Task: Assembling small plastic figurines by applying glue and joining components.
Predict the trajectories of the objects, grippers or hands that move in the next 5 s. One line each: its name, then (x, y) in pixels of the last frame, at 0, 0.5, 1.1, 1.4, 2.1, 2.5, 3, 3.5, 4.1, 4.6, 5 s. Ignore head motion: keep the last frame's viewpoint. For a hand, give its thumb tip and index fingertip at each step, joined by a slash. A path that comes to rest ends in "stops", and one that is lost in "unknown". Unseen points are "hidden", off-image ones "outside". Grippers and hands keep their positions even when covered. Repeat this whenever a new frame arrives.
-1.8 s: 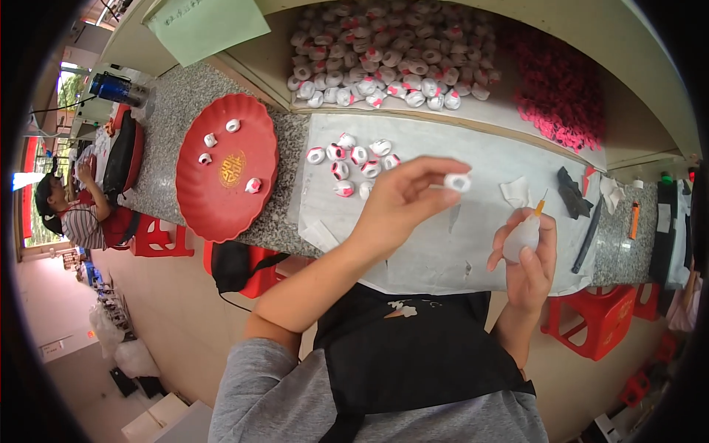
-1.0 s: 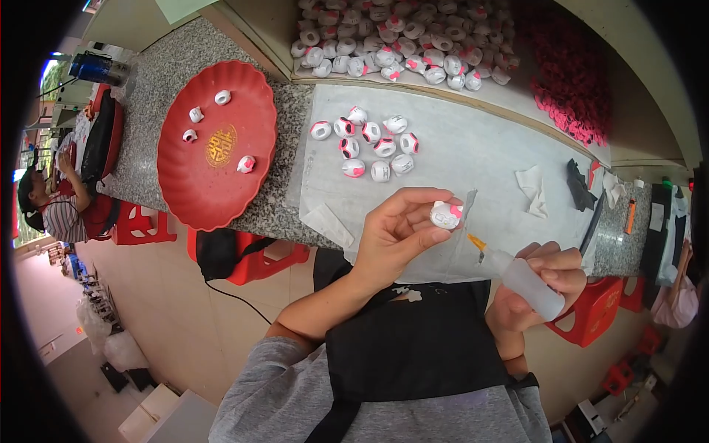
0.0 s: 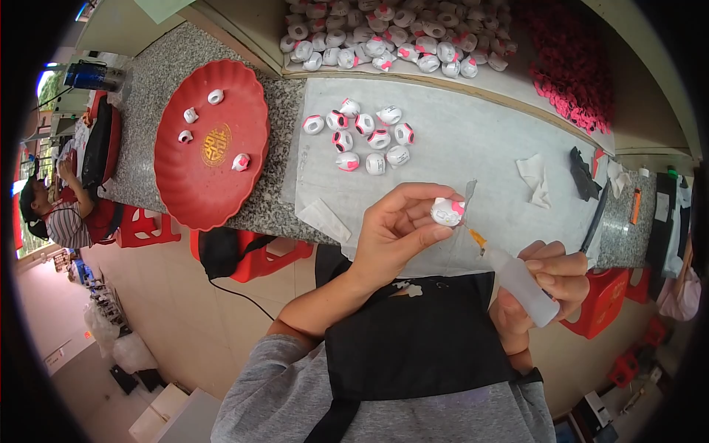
translucent glue bottle with orange nozzle: (523, 286) (519, 287) (514, 285) (515, 283) (564, 107) (556, 117) (494, 184) (500, 219) (495, 223) (490, 220) (503, 217)
white and pink figurine head: (448, 212) (452, 212) (451, 217) (448, 213) (406, 180) (419, 192) (439, 202) (435, 201) (436, 207) (451, 217) (467, 213)
left hand: (447, 233)/(446, 193) (450, 234)/(451, 194) (452, 238)/(457, 200) (449, 234)/(455, 197) (413, 201)/(401, 162) (424, 213)/(421, 175) (441, 222)/(442, 182) (433, 221)/(437, 191) (437, 227)/(439, 191) (440, 232)/(449, 204) (453, 225)/(466, 207)
right hand: (496, 301)/(540, 280) (494, 303)/(539, 281) (486, 303)/(533, 280) (486, 301)/(533, 277) (552, 112)/(560, 101) (544, 119)/(548, 110) (461, 187)/(464, 187) (457, 222)/(466, 215) (454, 221)/(466, 205) (447, 235)/(454, 204) (464, 224)/(475, 200)

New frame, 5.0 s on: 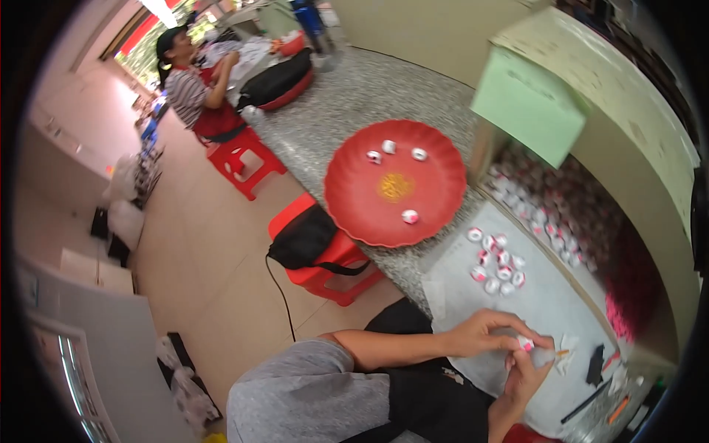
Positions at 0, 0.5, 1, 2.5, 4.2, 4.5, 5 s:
translucent glue bottle with orange nozzle: (542, 357) (545, 356) (536, 352) (528, 370) (538, 366) (543, 368) (548, 382)
white and pink figurine head: (525, 343) (527, 342) (525, 333) hidden (526, 257) (514, 251) (518, 250)
white tissue: (566, 350) (566, 350) (566, 350) (518, 333) (564, 340) stops
left hand: (516, 345)/(528, 338) (519, 345)/(534, 335) (507, 344)/(522, 329) (504, 340)/(513, 326) (518, 276)/(528, 267) (513, 257)/(518, 250) (591, 268)/(599, 267)
right hand: (517, 350)/(531, 339) (521, 349)/(533, 338) (516, 346)/(523, 331) (517, 351)/(525, 348) (526, 355)/(533, 338) (529, 356)/(536, 342) (533, 368)/(541, 355)

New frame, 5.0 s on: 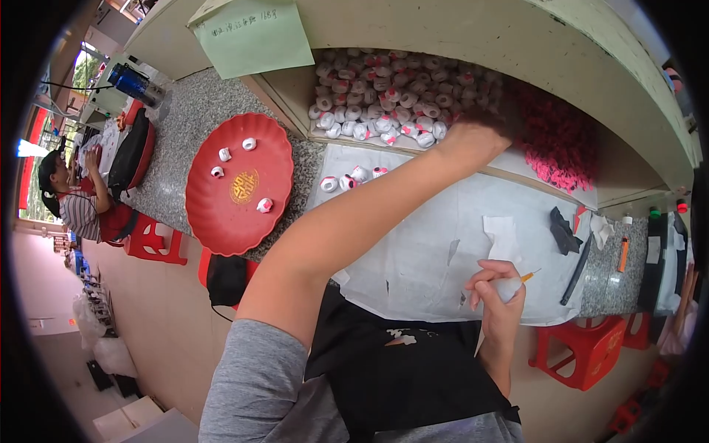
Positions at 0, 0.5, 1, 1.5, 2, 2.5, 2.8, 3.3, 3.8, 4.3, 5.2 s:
translucent glue bottle with orange nozzle: (507, 288) (505, 280) (516, 282) (491, 319) (483, 321) (487, 324) (485, 324) (481, 324) (487, 318) (556, 183) (492, 243)
white and pink figurine head: hidden (447, 214) (424, 249) (429, 256) (429, 258) (431, 260) (433, 262) (433, 265) (434, 261) (392, 233) (410, 234)
left hand: (493, 144)/(504, 139) (440, 216)/(447, 197) (421, 262)/(420, 234) (427, 275)/(425, 238) (428, 278)/(425, 241) (431, 279)/(427, 242) (432, 281)/(430, 246) (435, 285)/(436, 253) (435, 281)/(437, 252) (392, 250)/(383, 217) (410, 253)/(405, 221)
right hand: (480, 281)/(482, 263) (506, 287)/(513, 253) (506, 293)/(532, 272) (466, 338)/(512, 313) (454, 336)/(502, 316) (464, 334)/(508, 320) unknown

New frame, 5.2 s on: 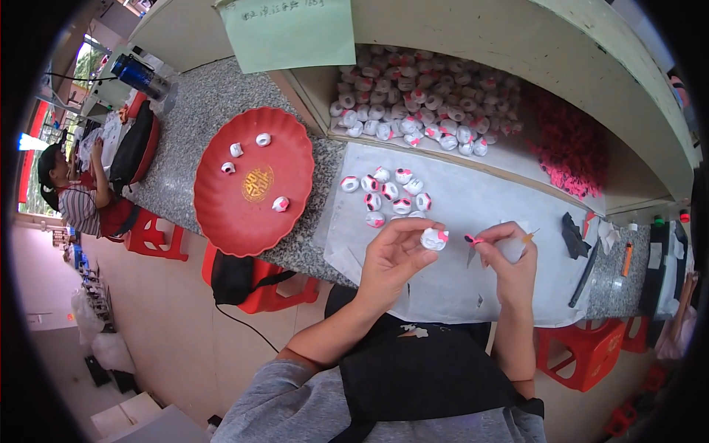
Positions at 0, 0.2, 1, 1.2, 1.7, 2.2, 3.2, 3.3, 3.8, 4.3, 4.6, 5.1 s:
translucent glue bottle with orange nozzle: (511, 248) (499, 268) (496, 276) (490, 283) (490, 283) (491, 288) (492, 279) (489, 275) (492, 278) (490, 270) (488, 267) (484, 276)
white and pink figurine head: (434, 238) (434, 243) (447, 262) (447, 263) (456, 277) (457, 282) (456, 270) (454, 268) (460, 270) (460, 263) (458, 262) (455, 269)
small pink and black plastic part: (471, 239) (453, 265) (450, 270) (446, 272) hidden hidden hidden hidden hidden hidden hidden hidden
left hand: (434, 257)/(429, 225) (433, 262)/(429, 232) (442, 276)/(448, 256) (442, 278)/(444, 251) (447, 289)/(455, 267) (447, 292)/(450, 276) (443, 288)/(453, 264) (443, 279)/(453, 257) (449, 281)/(459, 262) (449, 276)/(458, 256) (446, 272)/(456, 251) (444, 279)/(450, 259)
right hand: (479, 243)/(485, 239) (463, 265)/(468, 259) (459, 273)/(467, 266) (457, 281)/(474, 257) (454, 289)/(458, 263) (455, 294)/(459, 268) (458, 285)/(458, 259) (456, 276)/(456, 254) (460, 282)/(463, 258) (459, 274)/(463, 249) (458, 272)/(460, 250) (455, 283)/(455, 260)

